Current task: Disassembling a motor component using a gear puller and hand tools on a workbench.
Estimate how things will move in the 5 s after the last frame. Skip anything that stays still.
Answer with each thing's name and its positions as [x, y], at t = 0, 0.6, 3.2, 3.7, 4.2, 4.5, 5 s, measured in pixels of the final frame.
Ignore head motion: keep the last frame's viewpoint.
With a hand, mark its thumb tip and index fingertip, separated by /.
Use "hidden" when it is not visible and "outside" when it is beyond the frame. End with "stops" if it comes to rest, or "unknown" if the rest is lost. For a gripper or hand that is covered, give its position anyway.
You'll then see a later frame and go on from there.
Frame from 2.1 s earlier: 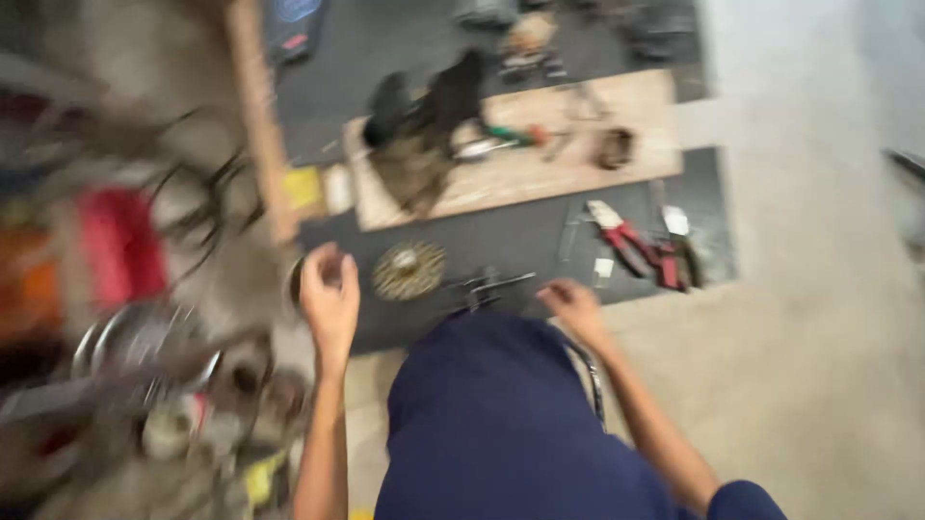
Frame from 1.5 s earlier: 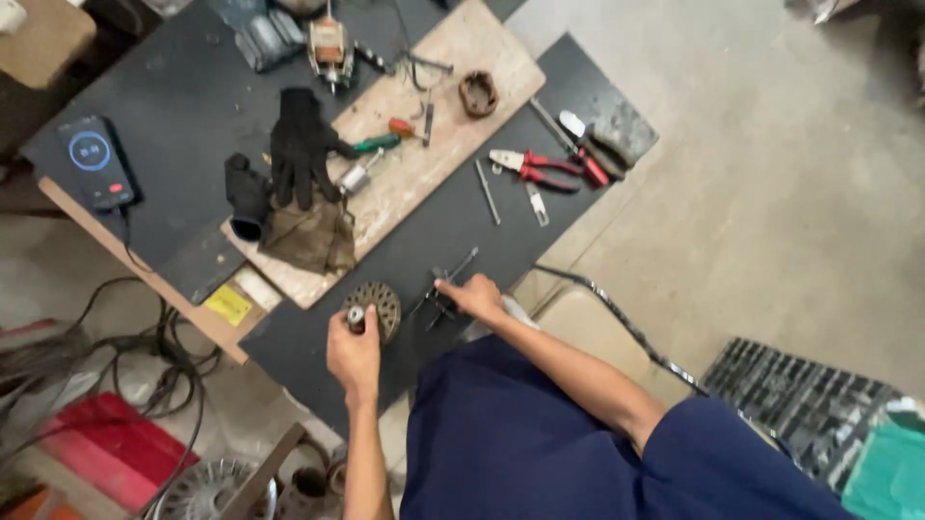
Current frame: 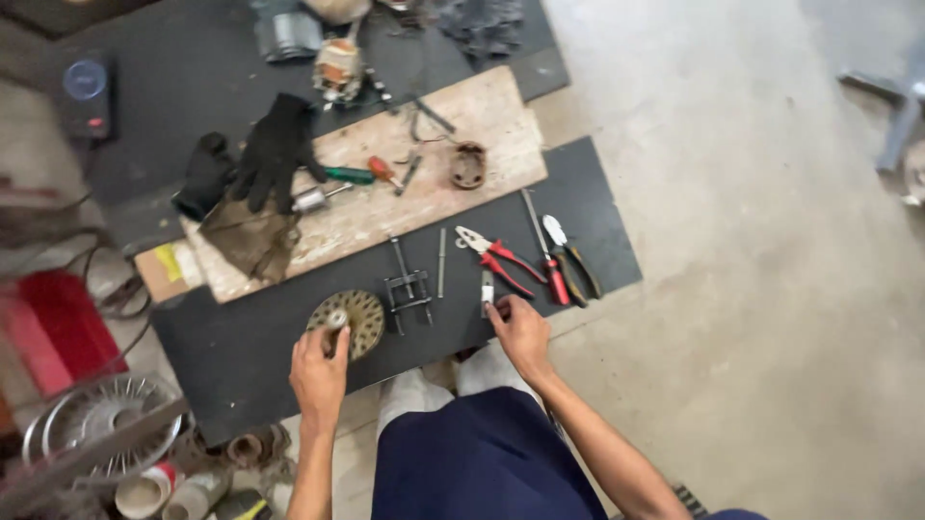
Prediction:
round slotted motor stator with shaft: [347, 324] [348, 323] [348, 323] [353, 327] [342, 329] [344, 329] [371, 338]
flat slotted metal strip: [487, 290] [469, 291] [506, 380] [443, 370] [404, 357] [395, 352] [366, 380]
left hand: [347, 333]/[330, 328] [317, 360]/[312, 351] [363, 460]/[372, 452] [337, 404]/[343, 388] [343, 405]/[334, 390] [350, 399]/[339, 390] [387, 412]/[377, 403]
right hand: [488, 308]/[498, 311] [469, 311]/[479, 313] [515, 385]/[514, 388] [455, 390]/[447, 369] [418, 380]/[413, 362] [409, 374]/[402, 357] [391, 382]/[370, 386]

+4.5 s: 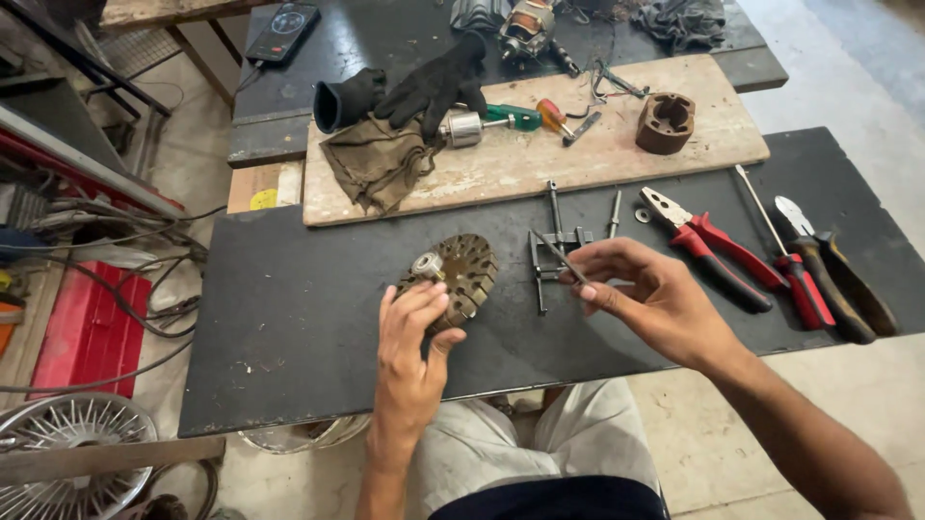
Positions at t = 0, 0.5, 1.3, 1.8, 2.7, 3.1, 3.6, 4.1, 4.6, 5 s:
round slotted motor stator with shaft: [451, 282] [486, 303] [475, 300] [476, 307] [471, 303] stops
black two-jaw gear puller: [558, 250] [558, 250] [558, 250] [558, 250] [559, 250] [573, 237] [554, 210] [494, 212] [493, 222] [491, 232]
flat slotted metal strip: [559, 259] [508, 275] [482, 285] [482, 288] [491, 270] [491, 269] [485, 265] [455, 265] [461, 260] hidden
left hand: [459, 330]/[449, 305] [518, 370]/[508, 343] [479, 338]/[468, 331] [477, 309]/[463, 287] [483, 304]/[463, 295] [482, 301]/[463, 293] [482, 294]/[462, 291] [455, 294]/[448, 286] [459, 298]/[452, 296] [465, 305]/[422, 291]
right hand: [582, 293]/[572, 264] [559, 278]/[526, 265] [539, 288]/[494, 280] [540, 277]/[494, 278] [558, 290]/[573, 217] [575, 271]/[580, 225] [511, 249]/[575, 193] [462, 253]/[506, 202] [461, 257]/[503, 205] [463, 262]/[505, 216]

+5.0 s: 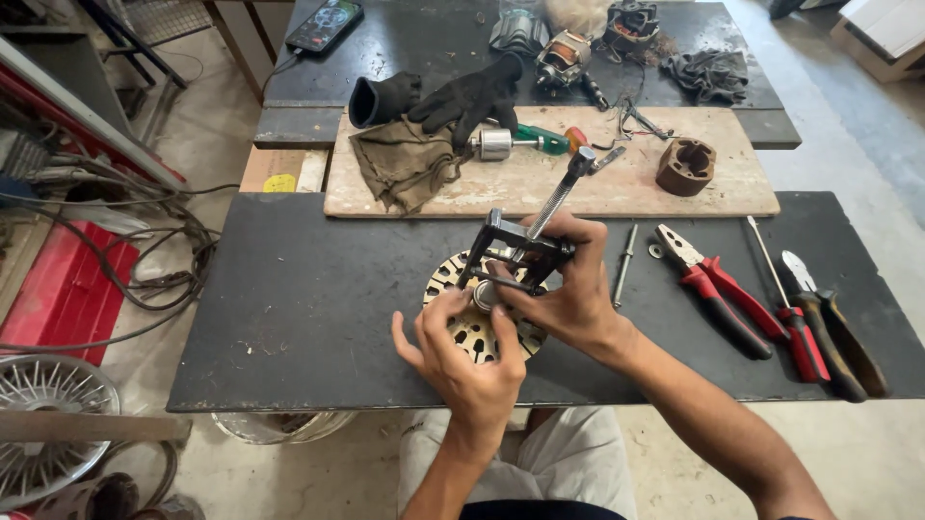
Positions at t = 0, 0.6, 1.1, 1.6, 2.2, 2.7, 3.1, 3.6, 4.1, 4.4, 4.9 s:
black two-jaw gear puller: [522, 246] [506, 256] [507, 259] [502, 267] [499, 268] [499, 263] [497, 265] [499, 270] [498, 263] [500, 266] [507, 268]
left hand: [495, 312]/[458, 292] [476, 304]/[457, 289] [482, 303]/[466, 290] [500, 329]/[459, 283] [511, 312]/[467, 281] [516, 314]/[466, 279] [521, 312]/[469, 285] [523, 308]/[474, 286] [518, 307]/[474, 286] [522, 306]/[475, 282] [525, 306]/[479, 278]
right hand: [497, 270]/[550, 230] [485, 294]/[529, 235] [492, 294]/[526, 233] [491, 302]/[527, 248] [510, 298]/[523, 247] [481, 280]/[476, 239] [480, 288]/[473, 242] [495, 271]/[482, 243] [501, 250]/[501, 225] [501, 261]/[483, 226] [495, 260]/[519, 226]

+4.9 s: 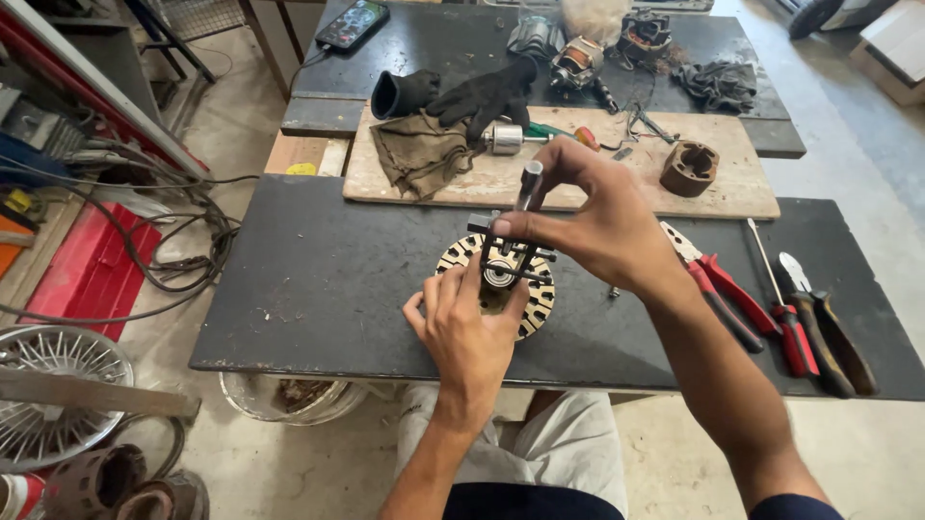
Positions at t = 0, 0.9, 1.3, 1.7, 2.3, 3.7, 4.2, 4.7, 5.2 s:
black two-jaw gear puller: [512, 240] [517, 234] [514, 235] [518, 234] [516, 233] [520, 218] [497, 232] [509, 224] [508, 225]
left hand: [528, 280]/[486, 253] [526, 278]/[485, 252] [525, 278]/[483, 252] [527, 276]/[485, 249] [523, 279]/[483, 251] [545, 277]/[503, 232] [525, 278]/[493, 246] [528, 270]/[489, 242] [530, 269]/[490, 249]
right hand: [501, 224]/[524, 195] [515, 216]/[512, 193] [502, 221]/[520, 178] [514, 223]/[508, 147] [518, 227]/[501, 160] [490, 216]/[491, 180] [502, 254]/[502, 173] [519, 184]/[509, 167] [521, 166]/[506, 167]

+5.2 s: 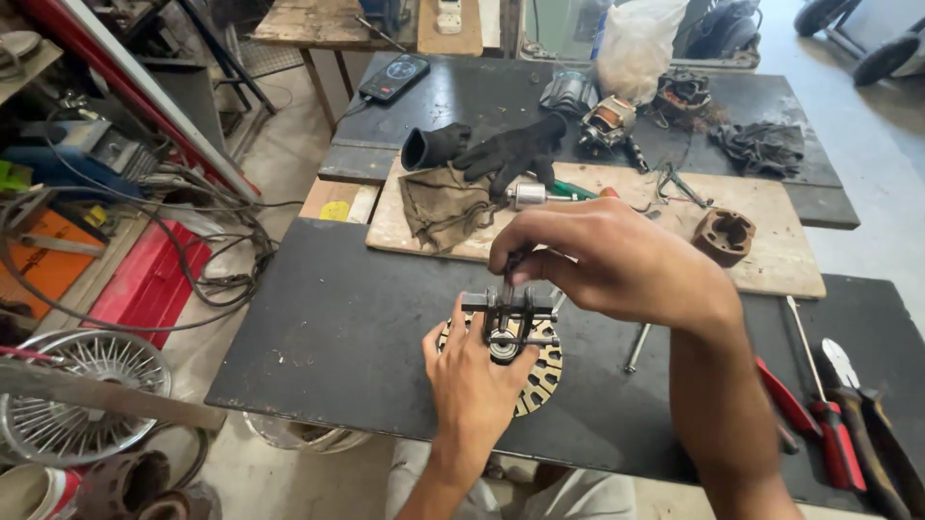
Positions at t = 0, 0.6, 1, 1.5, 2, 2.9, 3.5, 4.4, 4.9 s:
black two-jaw gear puller: [510, 309] [507, 306] [515, 306] [515, 301] [508, 304] [508, 305] [508, 301] [478, 295] [500, 315]
red-handled combination pliers: [781, 400] [781, 400] [781, 400] [781, 400] [781, 400] [781, 400] [781, 400] [781, 400] [740, 358]
left hand: [537, 346]/[498, 321] [539, 344]/[496, 302] [541, 345]/[496, 301] [537, 342]/[501, 315] [534, 341]/[500, 315] [535, 343]/[499, 319] [533, 341]/[498, 309] [520, 338]/[481, 309] [529, 355]/[514, 317]
right hand: [515, 269]/[500, 269] [517, 283]/[496, 249] [516, 281]/[517, 235] [510, 277]/[510, 266] [504, 276]/[500, 254] [509, 281]/[501, 265] [493, 293]/[465, 276] [585, 254]/[555, 186] [733, 392]/[777, 371]

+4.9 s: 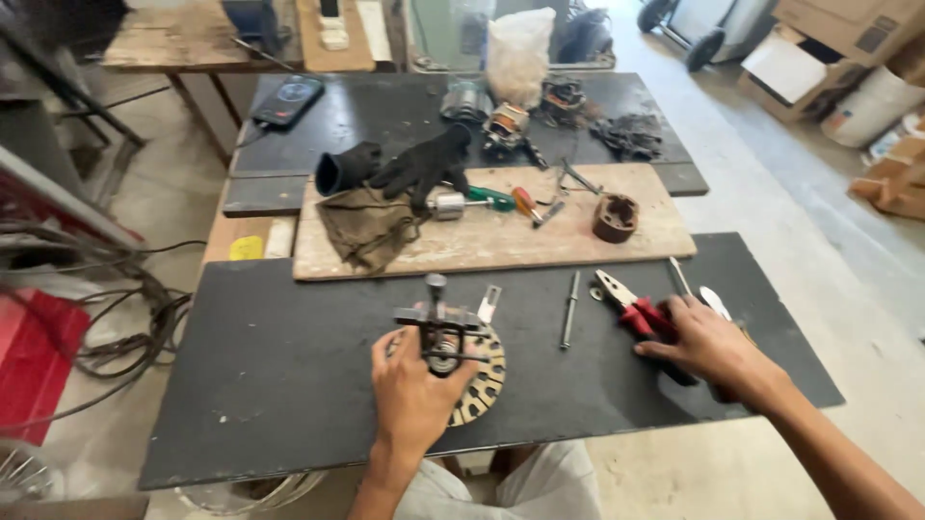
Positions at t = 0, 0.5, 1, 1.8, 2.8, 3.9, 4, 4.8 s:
black two-jaw gear puller: [438, 324] [470, 337] [474, 338] [468, 340] [482, 346] [476, 338] [473, 333] [489, 328]
flat slotted metal strip: [487, 306] [472, 301] [466, 303] [469, 301] [474, 301] [475, 302] [476, 300] hidden
red-handled combination pliers: [640, 318] [553, 250] [425, 228] [429, 229] [422, 230] [433, 203] [457, 206] [519, 298]
left hand: [470, 355]/[451, 323] [485, 373]/[462, 318] [479, 376]/[462, 332] [474, 373]/[458, 313] [477, 379]/[463, 320] [470, 370]/[456, 307] [467, 370]/[455, 311] [477, 369]/[460, 308]
right hand: [640, 348]/[668, 323] [564, 276]/[545, 255] [458, 237]/[447, 229] [459, 245]/[450, 221] [451, 257]/[442, 231] [459, 236]/[472, 213] [480, 243]/[493, 216] [536, 359]/[494, 286]

